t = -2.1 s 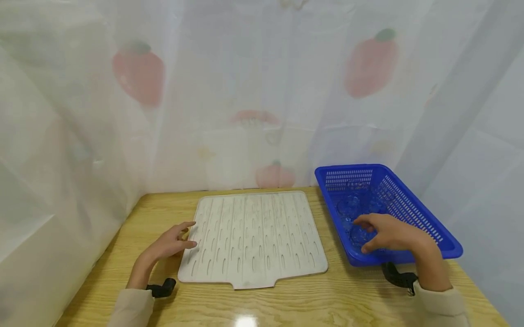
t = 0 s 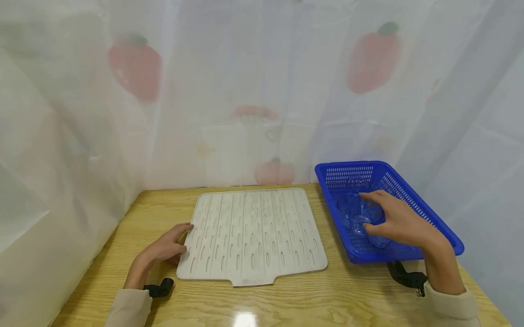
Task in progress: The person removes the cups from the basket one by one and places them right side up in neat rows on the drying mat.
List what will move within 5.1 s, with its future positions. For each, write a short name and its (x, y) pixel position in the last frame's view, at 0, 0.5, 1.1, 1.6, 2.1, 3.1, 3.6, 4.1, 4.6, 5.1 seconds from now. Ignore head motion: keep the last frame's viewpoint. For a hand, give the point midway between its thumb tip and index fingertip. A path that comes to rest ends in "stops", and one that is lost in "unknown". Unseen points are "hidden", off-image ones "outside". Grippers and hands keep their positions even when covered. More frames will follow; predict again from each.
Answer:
clear blue cup: (366, 216) (357, 209) (334, 205) (305, 204) (273, 205) (221, 213) (207, 216) stops
right hand: (360, 212) (355, 204) (331, 202) (302, 201) (268, 202) (216, 210) (202, 211) stops

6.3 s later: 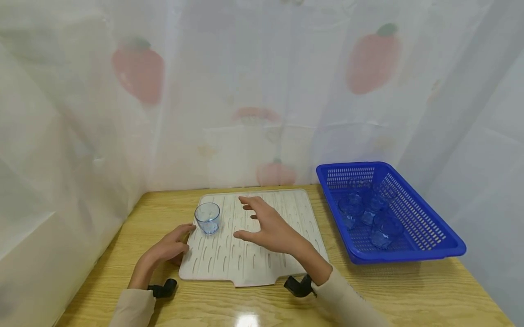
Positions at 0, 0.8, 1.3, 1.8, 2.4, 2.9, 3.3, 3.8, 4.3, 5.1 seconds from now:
clear blue cup: (384, 233) (384, 233) (384, 233) (384, 233) (384, 233) (384, 233) (384, 231) (385, 232) (386, 227) (387, 207)
right hand: (234, 216) (310, 199) (357, 195) (376, 201) (382, 220) (384, 227) (384, 226) (385, 227) (385, 221) (385, 203)

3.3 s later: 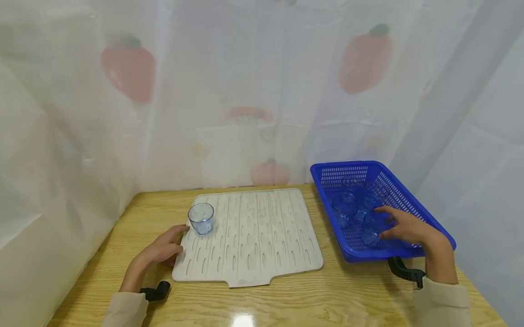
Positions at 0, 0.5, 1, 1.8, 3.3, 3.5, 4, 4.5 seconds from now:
clear blue cup: (377, 230) (378, 230) (379, 225) (380, 206) (345, 205) (338, 205) (324, 203) (300, 206)
right hand: (377, 224) (378, 225) (379, 219) (378, 202) (343, 198) (337, 198) (322, 197) (298, 200)

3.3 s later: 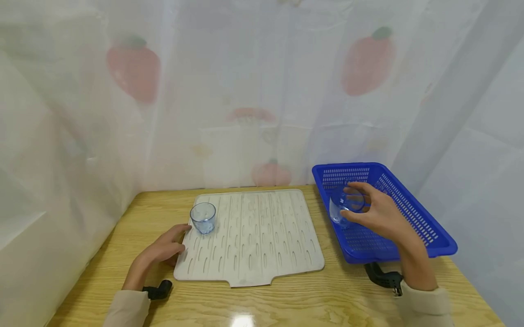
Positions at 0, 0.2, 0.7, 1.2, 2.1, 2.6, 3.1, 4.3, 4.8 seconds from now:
clear blue cup: (347, 205) (340, 205) (326, 204) (302, 206) (250, 215) (225, 223) (209, 232) (195, 249) (195, 249)
right hand: (344, 199) (338, 199) (324, 198) (300, 201) (245, 211) (220, 219) (203, 228) (189, 244) (189, 245)

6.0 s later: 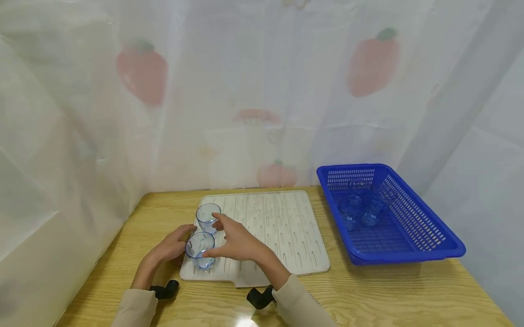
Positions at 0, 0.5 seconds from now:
right hand: (205, 234) (227, 211)

